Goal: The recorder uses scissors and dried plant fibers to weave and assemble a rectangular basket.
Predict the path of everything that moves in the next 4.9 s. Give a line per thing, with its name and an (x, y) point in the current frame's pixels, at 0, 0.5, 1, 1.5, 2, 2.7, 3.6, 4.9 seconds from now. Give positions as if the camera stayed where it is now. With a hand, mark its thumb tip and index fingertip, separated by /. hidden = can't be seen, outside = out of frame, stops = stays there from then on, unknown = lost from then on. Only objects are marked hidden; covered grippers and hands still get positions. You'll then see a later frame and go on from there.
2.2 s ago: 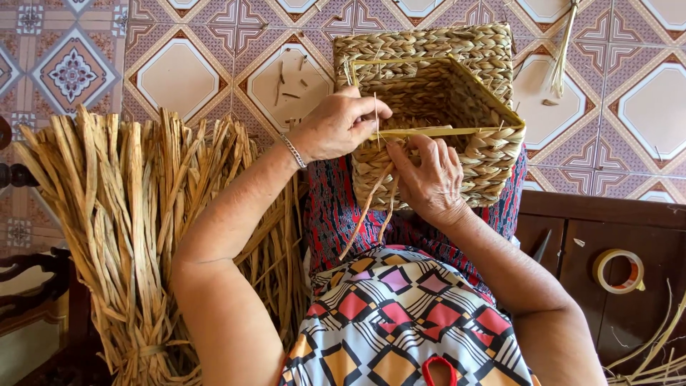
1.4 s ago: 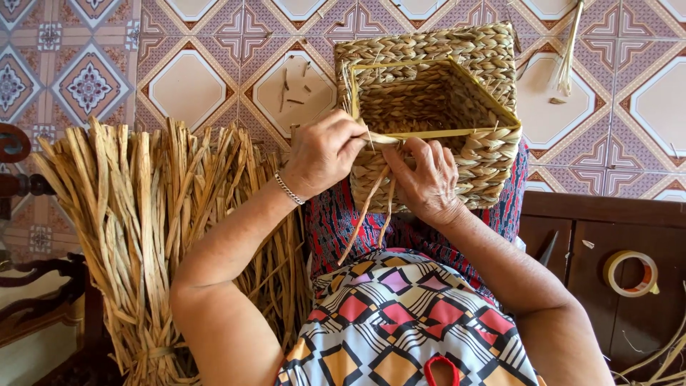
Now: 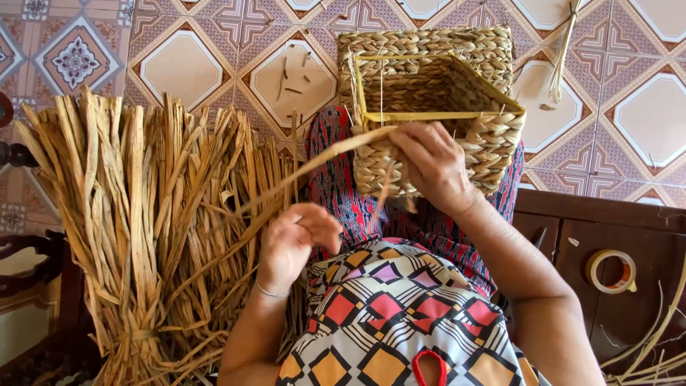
rectangular woven basket: (435, 129) (436, 130) (437, 131) (439, 129) (427, 127) (433, 129) (450, 130) (447, 128)
dried plant fiber strand: hidden hidden hidden hidden (201, 158) (228, 138) (296, 147) (301, 159)
left hand: (294, 220)/(321, 211) (390, 126)/(389, 120) (384, 145)/(379, 117) (370, 136)/(376, 136) (229, 116)/(233, 120) (299, 101)/(293, 96) (397, 151)/(397, 138) (379, 149)/(371, 145)
right hand: (402, 147)/(397, 131) (413, 136)/(407, 122) (402, 138)/(398, 132) (405, 118)/(406, 120) (407, 118)/(411, 124) (403, 126)/(406, 124) (412, 135)/(416, 134) (395, 170)/(395, 153)

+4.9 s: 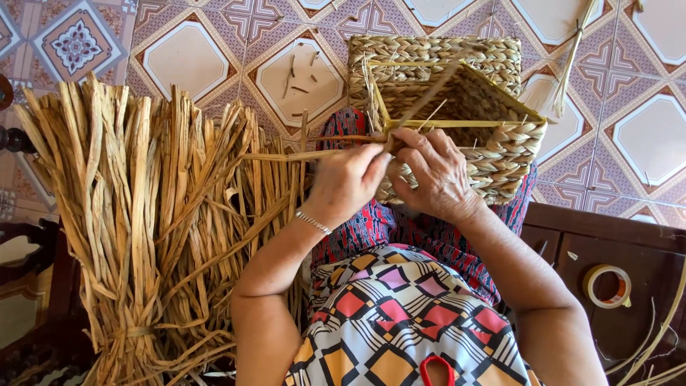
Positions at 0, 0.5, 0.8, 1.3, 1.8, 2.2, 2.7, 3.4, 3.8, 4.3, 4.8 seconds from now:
rectangular woven basket: (454, 133) (454, 131) (450, 131) (446, 131) (442, 130) (444, 130) (443, 130) (442, 131) (438, 126) (423, 123) (407, 128)
dried plant fiber strand: (305, 155) (338, 165) (351, 171) (335, 166) (333, 166) (331, 166) (322, 156) (304, 132) (388, 93) (434, 74) (417, 108)
left hand: (385, 150)/(378, 146) (383, 131)/(389, 133) (377, 131)/(382, 129) (308, 116)/(308, 122) (273, 128)/(276, 127) (256, 131)/(248, 123) (365, 161)/(358, 134) (356, 122)/(360, 115) (327, 135)/(330, 128) (342, 125)/(311, 93) (342, 142)/(327, 114)
right hand: (400, 171)/(402, 155) (390, 158)/(399, 149) (397, 155)/(398, 130) (403, 148)/(403, 131) (417, 128)/(407, 111) (375, 126)/(372, 112) (375, 125)/(375, 114) (372, 133)/(378, 113) (462, 84)/(475, 76) (544, 103)/(556, 99) (509, 134)/(510, 116)

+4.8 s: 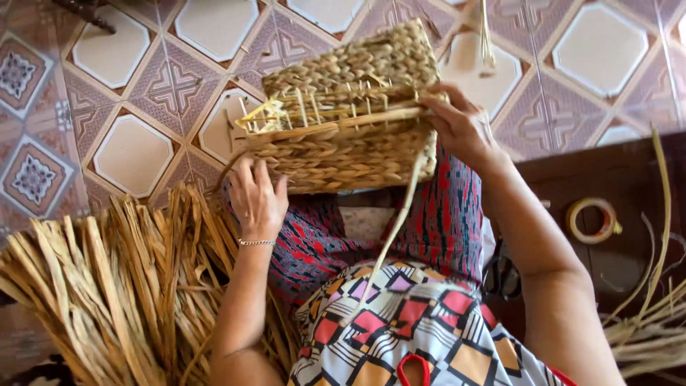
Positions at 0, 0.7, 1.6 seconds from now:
left hand: (290, 178)/(264, 159) (417, 128)/(412, 124) (378, 141)/(381, 131)
right hand: (430, 114)/(423, 99) (437, 120)/(433, 106) (414, 116)/(420, 113)

